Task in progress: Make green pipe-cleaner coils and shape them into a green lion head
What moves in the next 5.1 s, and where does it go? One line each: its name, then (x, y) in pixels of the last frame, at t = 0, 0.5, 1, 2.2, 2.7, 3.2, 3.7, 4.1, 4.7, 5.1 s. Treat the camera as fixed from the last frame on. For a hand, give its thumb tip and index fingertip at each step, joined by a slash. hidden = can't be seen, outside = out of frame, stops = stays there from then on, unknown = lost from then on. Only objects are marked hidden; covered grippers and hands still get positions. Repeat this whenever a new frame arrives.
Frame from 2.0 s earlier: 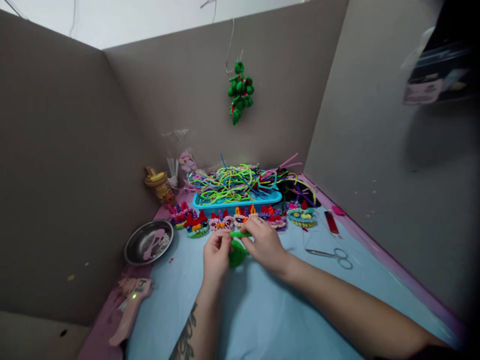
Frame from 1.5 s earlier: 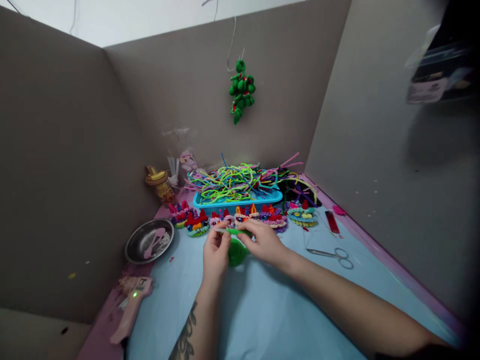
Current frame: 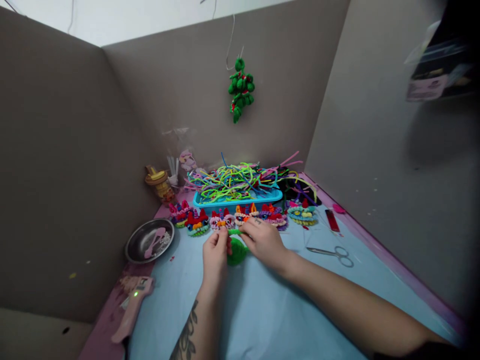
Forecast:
left hand: (226, 228)/(229, 242) (235, 231)/(234, 237) (231, 232)/(223, 222) (230, 230)/(217, 220) (234, 233)/(223, 222) (233, 234)/(223, 219) (228, 227)/(221, 226) (231, 230)/(224, 229) (234, 233)/(223, 222) (235, 232)/(225, 224)

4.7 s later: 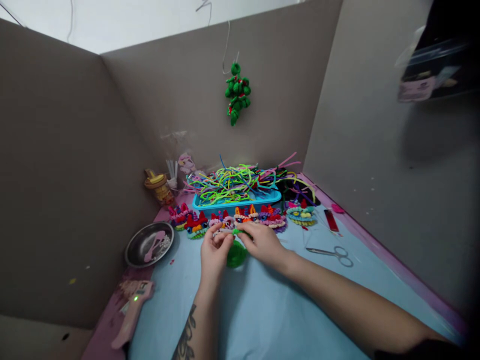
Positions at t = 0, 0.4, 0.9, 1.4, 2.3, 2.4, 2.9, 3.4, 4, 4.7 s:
green pipe-cleaner coil: (236, 231) (236, 233) (237, 234) (236, 235) (237, 232) (236, 233) (223, 230) (222, 226) (189, 230) (211, 224)
thin winding rod: (228, 231) (228, 232) (229, 232) (228, 233) (229, 232) (228, 233) (218, 231) (227, 226) (229, 239) (286, 237)
left hand: (234, 235)/(222, 225) (234, 234)/(224, 226) (234, 237)/(221, 229) (231, 237)/(220, 235) (233, 233)/(219, 230) (232, 232)/(218, 231) (214, 228)/(197, 232) (224, 230)/(208, 219) (203, 229)/(195, 224) (214, 228)/(213, 230)
right hand: (240, 234)/(234, 233) (240, 234)/(235, 235) (237, 235)/(242, 244) (235, 234)/(239, 244) (242, 232)/(239, 234) (241, 233)/(238, 236) (240, 235)/(235, 219) (239, 229)/(236, 231) (240, 239)/(240, 242) (268, 244)/(264, 242)

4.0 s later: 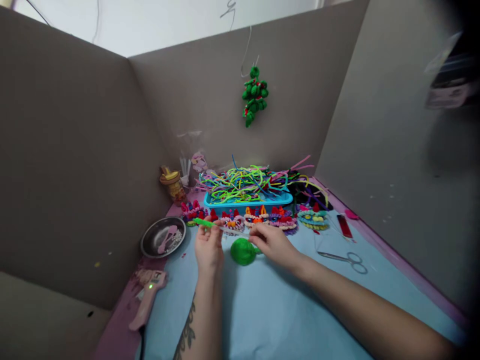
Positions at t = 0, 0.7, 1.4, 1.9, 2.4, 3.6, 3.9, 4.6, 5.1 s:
green pipe-cleaner coil: (204, 223) (224, 219) (229, 239) (239, 247) (241, 252) (233, 249) stops
green pipe-cleaner coil: (258, 251) (258, 251) (275, 243) (262, 245) (255, 247) (249, 251) (239, 253) stops
thin winding rod: (239, 235) (296, 237) (313, 244) stops
left hand: (217, 223)/(209, 218) (227, 223)/(225, 225) (230, 223)/(230, 225) (241, 247)/(245, 243) (239, 255)/(244, 252) (236, 253)/(239, 247) (229, 256)/(234, 249) stops
right hand: (252, 235)/(252, 238) (278, 242)/(274, 240) (268, 238)/(267, 236) (262, 250)/(255, 248) (256, 248)/(251, 248) (248, 252)/(246, 253) stops

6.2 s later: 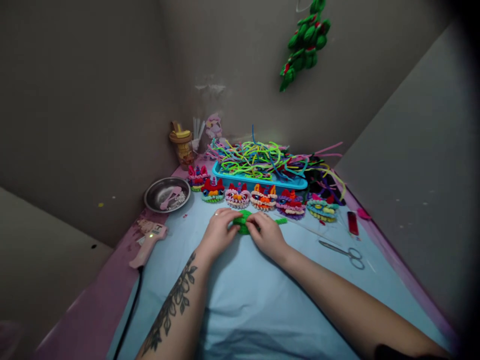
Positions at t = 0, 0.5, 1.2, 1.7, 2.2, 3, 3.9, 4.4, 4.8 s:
green pipe-cleaner coil: (247, 222) (268, 226) (274, 222) (263, 225) (258, 221) (251, 219) (251, 222) (251, 222) (255, 217)
left hand: (237, 226)/(243, 216) (236, 217)/(243, 212) (238, 216)/(241, 213) (239, 220)/(240, 213) (236, 220)/(239, 218) (231, 226)/(231, 227) (231, 225)/(233, 227) (231, 225)/(232, 223) (233, 222)/(236, 220)
right hand: (249, 224)/(247, 226) (271, 220)/(264, 218) (288, 217)/(277, 211) (268, 226)/(264, 226) (260, 223)/(254, 221) (255, 219)/(249, 217) (254, 222)/(249, 224) (250, 226)/(250, 222) (255, 222)/(253, 214)

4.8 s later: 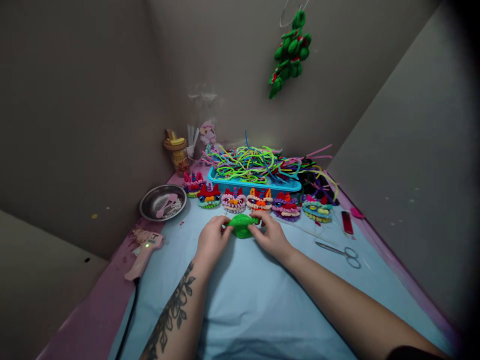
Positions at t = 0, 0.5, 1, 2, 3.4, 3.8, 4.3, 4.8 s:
green pipe-cleaner coil: (231, 224) (230, 223) (229, 227) (231, 228) (217, 216) (254, 202) (257, 216) (257, 221)
green pipe-cleaner coil: (251, 221) (248, 223) (246, 226) (249, 225) (263, 245) (264, 251) (273, 218) (281, 222)
left hand: (230, 227)/(232, 225) (230, 227)/(232, 225) (225, 228)/(230, 226) (229, 229)/(233, 229) (220, 215)/(219, 216) (259, 205)/(258, 201) (261, 217)/(261, 218) (262, 221)/(264, 221)
right hand: (251, 226)/(249, 219) (247, 226)/(244, 223) (247, 226)/(243, 225) (248, 228)/(245, 226) (272, 236)/(268, 234) (268, 249)/(263, 246) (274, 221)/(273, 217) (274, 221)/(270, 219)

